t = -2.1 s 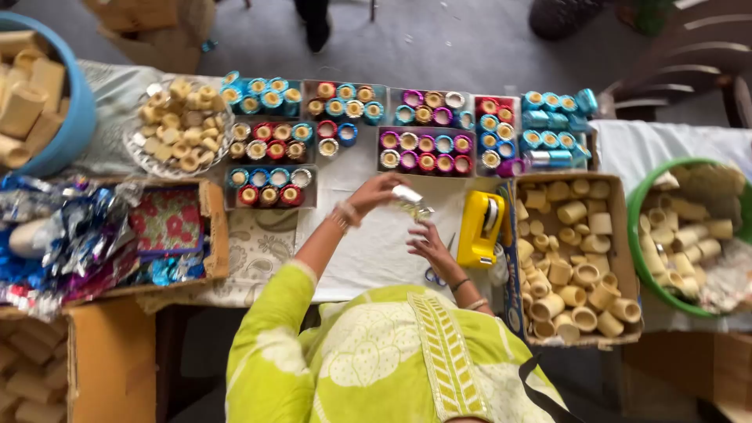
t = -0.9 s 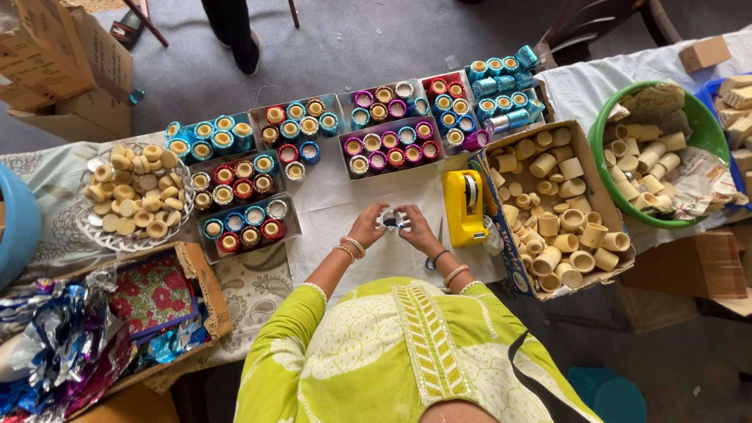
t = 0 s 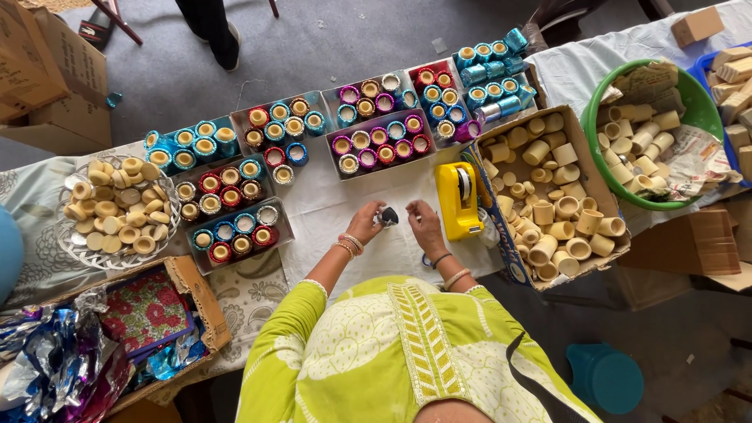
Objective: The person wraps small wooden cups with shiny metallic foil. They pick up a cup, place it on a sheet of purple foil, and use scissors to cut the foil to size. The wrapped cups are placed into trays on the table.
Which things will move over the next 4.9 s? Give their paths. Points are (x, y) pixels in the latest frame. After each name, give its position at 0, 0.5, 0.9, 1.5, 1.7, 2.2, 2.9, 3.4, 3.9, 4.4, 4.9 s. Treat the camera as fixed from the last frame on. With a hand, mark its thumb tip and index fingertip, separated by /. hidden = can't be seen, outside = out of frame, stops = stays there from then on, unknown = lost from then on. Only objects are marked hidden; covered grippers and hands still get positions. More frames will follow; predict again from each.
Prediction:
left hand: (382, 223)/(384, 204) (382, 216)/(383, 207) (375, 218)/(370, 212) (374, 226)/(384, 224) stops
right hand: (411, 211)/(409, 206) (387, 223)/(395, 205) (387, 218)/(392, 206) (394, 220)/(401, 209) (394, 234)/(397, 225) (390, 231)/(390, 221) (397, 225)/(387, 217) (396, 215)/(398, 208) (390, 214)/(389, 211) (404, 212)/(398, 207) (395, 223)/(391, 216)

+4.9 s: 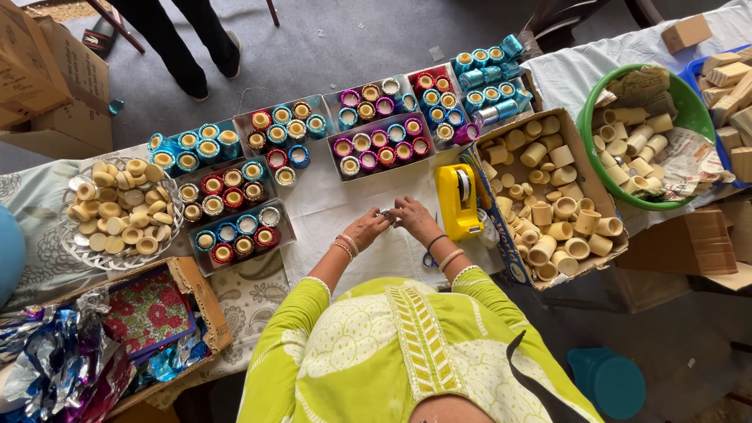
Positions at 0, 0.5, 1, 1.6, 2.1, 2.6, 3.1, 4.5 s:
left hand: (377, 227)/(387, 223) (377, 226)/(390, 221) (375, 225)/(390, 220) (377, 219)/(382, 212) (383, 212)/(383, 207) (383, 213)/(384, 208) (385, 213)/(383, 206) (388, 212)/(392, 208)
right hand: (395, 224)/(392, 217) (395, 226)/(389, 217) (399, 227)/(394, 213) (402, 215)/(402, 206) (393, 210)/(394, 207) (392, 227)/(393, 220) (388, 229)/(389, 220) (399, 209)/(402, 204)

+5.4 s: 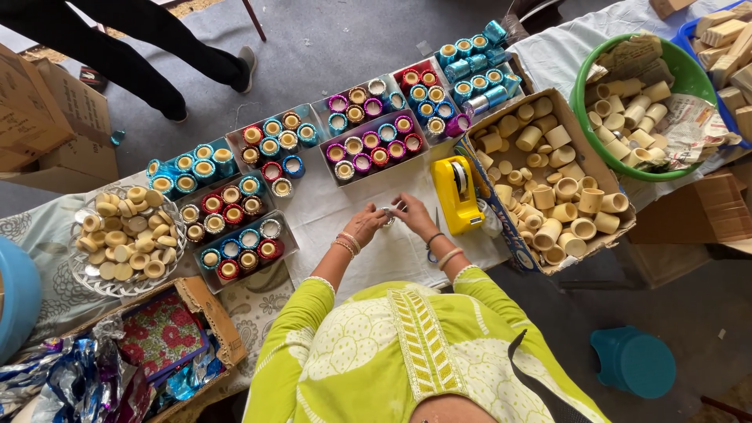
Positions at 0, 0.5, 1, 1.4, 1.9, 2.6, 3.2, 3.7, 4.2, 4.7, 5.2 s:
right hand: (390, 212)/(394, 205) (393, 222)/(391, 217) (394, 223)/(391, 215) (392, 227)/(390, 216) (462, 218)/(464, 211) (478, 226)/(480, 221) (499, 218)/(499, 213) (474, 216)/(477, 212) (480, 215)/(480, 211) (477, 222)/(482, 222) (472, 229)/(470, 230)

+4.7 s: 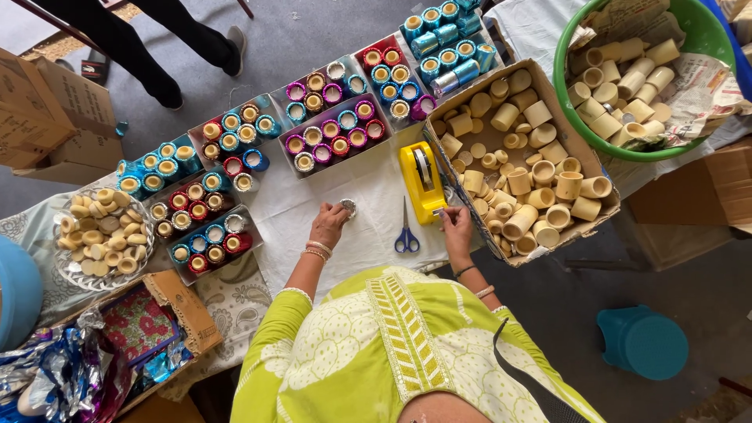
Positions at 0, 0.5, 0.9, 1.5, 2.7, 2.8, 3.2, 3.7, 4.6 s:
right hand: (440, 211)/(446, 210) (436, 218)/(436, 218) (430, 242)/(432, 243) (352, 213)/(356, 214) (345, 217)/(350, 208) (346, 216)/(350, 211) (355, 221)/(352, 216) (354, 220)/(353, 214) (358, 214)/(353, 203)

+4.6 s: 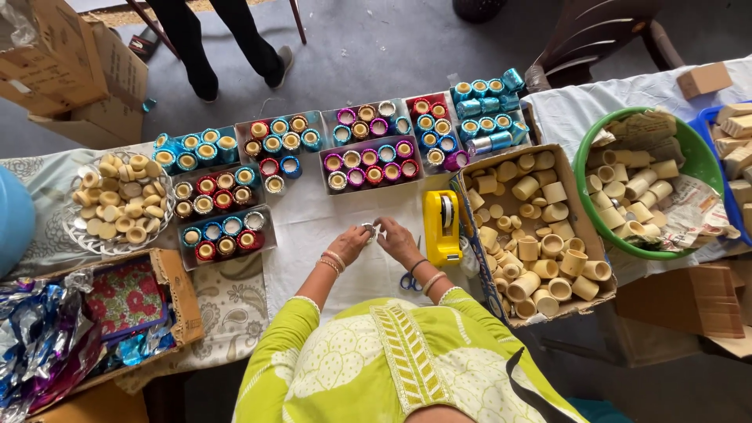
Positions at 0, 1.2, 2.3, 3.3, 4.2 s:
small white cloth rag: (469, 260) (469, 260) (476, 247) (411, 241) (418, 264)
left hand: (365, 241)/(371, 234) (361, 228)/(358, 221) (368, 223)/(366, 217) (414, 246)/(418, 228) (359, 231)/(358, 233)
right hand: (377, 237)/(375, 225) (367, 227)/(371, 219) (471, 249)/(473, 249) (419, 239)/(417, 229) (426, 262)/(425, 252)

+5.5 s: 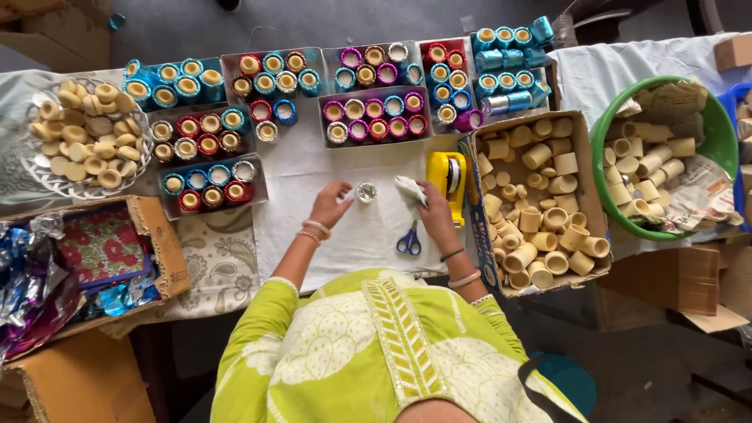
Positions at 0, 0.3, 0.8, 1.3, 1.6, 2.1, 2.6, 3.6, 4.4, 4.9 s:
small white cloth rag: (410, 192) (414, 226) (458, 238) (466, 235) stops
left hand: (351, 197)/(349, 189) (366, 204)/(368, 177) (365, 194)/(370, 180) (361, 192)/(365, 180) (353, 204)/(359, 191) (354, 201)/(359, 195) (352, 207)/(360, 196) (358, 194)/(361, 186) (365, 204)/(362, 175) (367, 205)/(362, 169)
right hand: (414, 202)/(412, 182) (421, 230)/(412, 221) (452, 246)/(462, 231) (457, 241)/(469, 232) (429, 232)/(433, 225) (368, 207)/(364, 196) (372, 210)/(371, 194) (372, 207)/(372, 179) (378, 205)/(373, 186) (386, 201)/(380, 188)

